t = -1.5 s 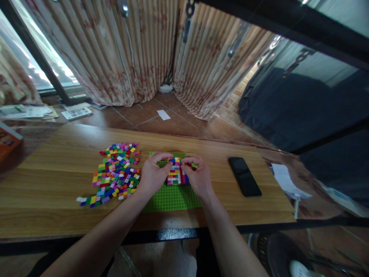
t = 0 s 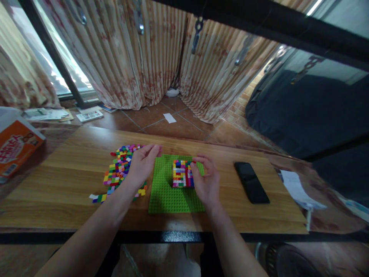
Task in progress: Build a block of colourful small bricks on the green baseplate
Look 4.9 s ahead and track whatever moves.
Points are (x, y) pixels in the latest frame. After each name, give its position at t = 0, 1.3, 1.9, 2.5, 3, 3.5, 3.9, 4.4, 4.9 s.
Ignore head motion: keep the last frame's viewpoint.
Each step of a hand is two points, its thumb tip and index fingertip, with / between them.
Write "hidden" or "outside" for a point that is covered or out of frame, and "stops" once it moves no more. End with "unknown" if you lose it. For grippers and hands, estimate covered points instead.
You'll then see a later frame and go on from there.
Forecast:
left hand: (160, 148)/(163, 151) (146, 150)/(150, 149) (151, 153)/(154, 152) (151, 154)/(155, 153) (152, 155)/(156, 155) stops
right hand: (194, 165)/(192, 162) (139, 194)/(136, 190) (143, 190)/(139, 189) (148, 188)/(143, 179) (149, 185)/(144, 182) (149, 187)/(144, 184) (148, 187)/(143, 186) (147, 189)/(142, 189) (149, 188)/(143, 184)

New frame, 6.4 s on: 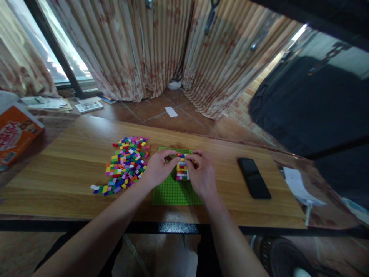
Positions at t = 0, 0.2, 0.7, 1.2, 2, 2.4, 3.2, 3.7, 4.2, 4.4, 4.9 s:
small green brick: hidden hidden hidden hidden (152, 178) (151, 176) (170, 157) (177, 157) (178, 158) hidden hidden
left hand: (179, 158)/(180, 157) (179, 158)/(180, 156) (179, 158)/(181, 157) (179, 158)/(181, 156) (156, 164)/(159, 165) (148, 181)/(155, 185) (168, 160)/(174, 154) (176, 158)/(181, 150) (176, 157)/(183, 146) stops
right hand: (187, 160)/(184, 159) (189, 159)/(187, 157) (187, 157)/(187, 154) (187, 157)/(185, 155) (193, 153)/(189, 153) (191, 154)/(188, 154) (190, 154)/(186, 154) (190, 155)/(185, 154) (189, 155)/(185, 154) (188, 156)/(184, 152) (187, 161)/(176, 157)

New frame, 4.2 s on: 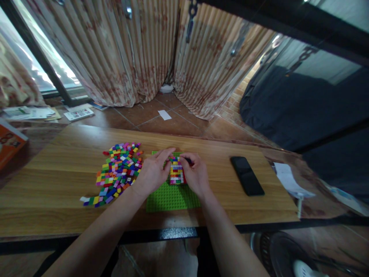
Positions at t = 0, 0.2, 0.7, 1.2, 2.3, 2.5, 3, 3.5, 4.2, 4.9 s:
small white brick: hidden hidden hidden hidden hidden hidden (148, 160) (166, 161) (165, 159) (172, 162)
left hand: (169, 162)/(176, 150) (168, 162)/(175, 149) (169, 161)/(174, 148) (167, 162)/(173, 148) (140, 171)/(144, 172) (141, 169)/(145, 170) (150, 163)/(149, 163) (168, 164)/(167, 163) (166, 161)/(168, 160) (171, 164)/(175, 166)
right hand: (182, 158)/(178, 157) (181, 159)/(177, 156) (180, 164)/(169, 161) (180, 164)/(168, 162) (184, 161)/(176, 158) (183, 161)/(176, 159) (182, 160)/(175, 158) (172, 165)/(168, 160) (179, 161)/(175, 157) (180, 161)/(176, 158)

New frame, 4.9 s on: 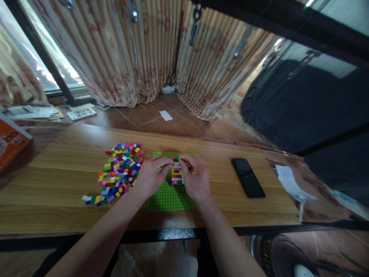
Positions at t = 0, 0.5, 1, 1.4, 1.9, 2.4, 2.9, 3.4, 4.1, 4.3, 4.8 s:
left hand: (173, 165)/(176, 167) (172, 164)/(174, 156) (172, 164)/(174, 155) (175, 165)/(175, 158) (177, 163)/(177, 159) (176, 164)/(177, 159) (177, 165)/(177, 159) (176, 165)/(177, 159) (147, 164)/(149, 161) (139, 167)/(142, 167) (139, 166)/(144, 169)
right hand: (181, 161)/(177, 158) (182, 161)/(178, 159) (183, 161)/(178, 159) (184, 161)/(180, 158) (186, 161)/(182, 159) (185, 167)/(183, 164) (183, 167)/(181, 164) (182, 167)/(183, 161) (194, 158)/(194, 156) (193, 158)/(193, 157) (192, 159)/(192, 158)

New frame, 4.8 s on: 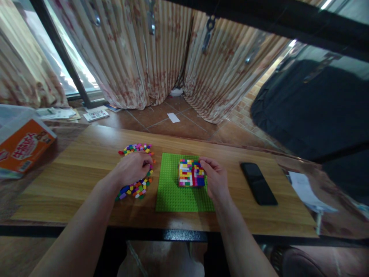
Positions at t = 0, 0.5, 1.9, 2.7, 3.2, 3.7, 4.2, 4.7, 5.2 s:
small white brick: hidden hidden (187, 163) (181, 165) (180, 165) (179, 165) (181, 165) (189, 165) (186, 166)
left hand: (148, 166)/(153, 169) (151, 164)/(153, 168) (185, 169)/(183, 168) (179, 169)/(184, 169) (179, 167)/(182, 167) (179, 167)/(180, 167) (181, 166)/(183, 167) (185, 167)/(188, 166) (185, 167)/(187, 164)
right hand: (200, 161)/(200, 160) (200, 161)/(199, 160) (191, 165)/(186, 163) (191, 168)/(187, 168) (194, 164)/(193, 159) (189, 164)/(189, 160) (194, 160)/(190, 159) (194, 160)/(189, 159) (191, 164)/(189, 159)

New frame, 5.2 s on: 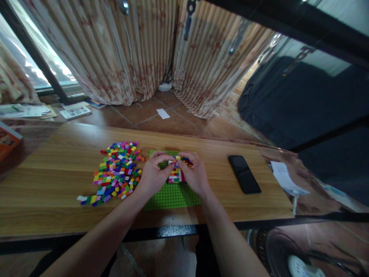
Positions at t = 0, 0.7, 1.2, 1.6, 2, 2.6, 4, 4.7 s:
small white brick: (175, 162) (174, 160) (168, 159) (171, 164) (170, 163) (170, 162) hidden hidden
left hand: (173, 164)/(176, 161) (173, 160)/(176, 160) (165, 159)/(168, 160) (169, 166)/(175, 165) (168, 168)/(174, 166) (168, 170)/(174, 167) (138, 153)/(141, 152) (170, 168)/(172, 162)
right hand: (180, 161)/(177, 156) (176, 161)/(173, 159) (176, 164)/(173, 164) (176, 164)/(172, 164) (177, 164)/(173, 164) (175, 164)/(170, 165) (179, 161)/(174, 160) (175, 162)/(169, 161)

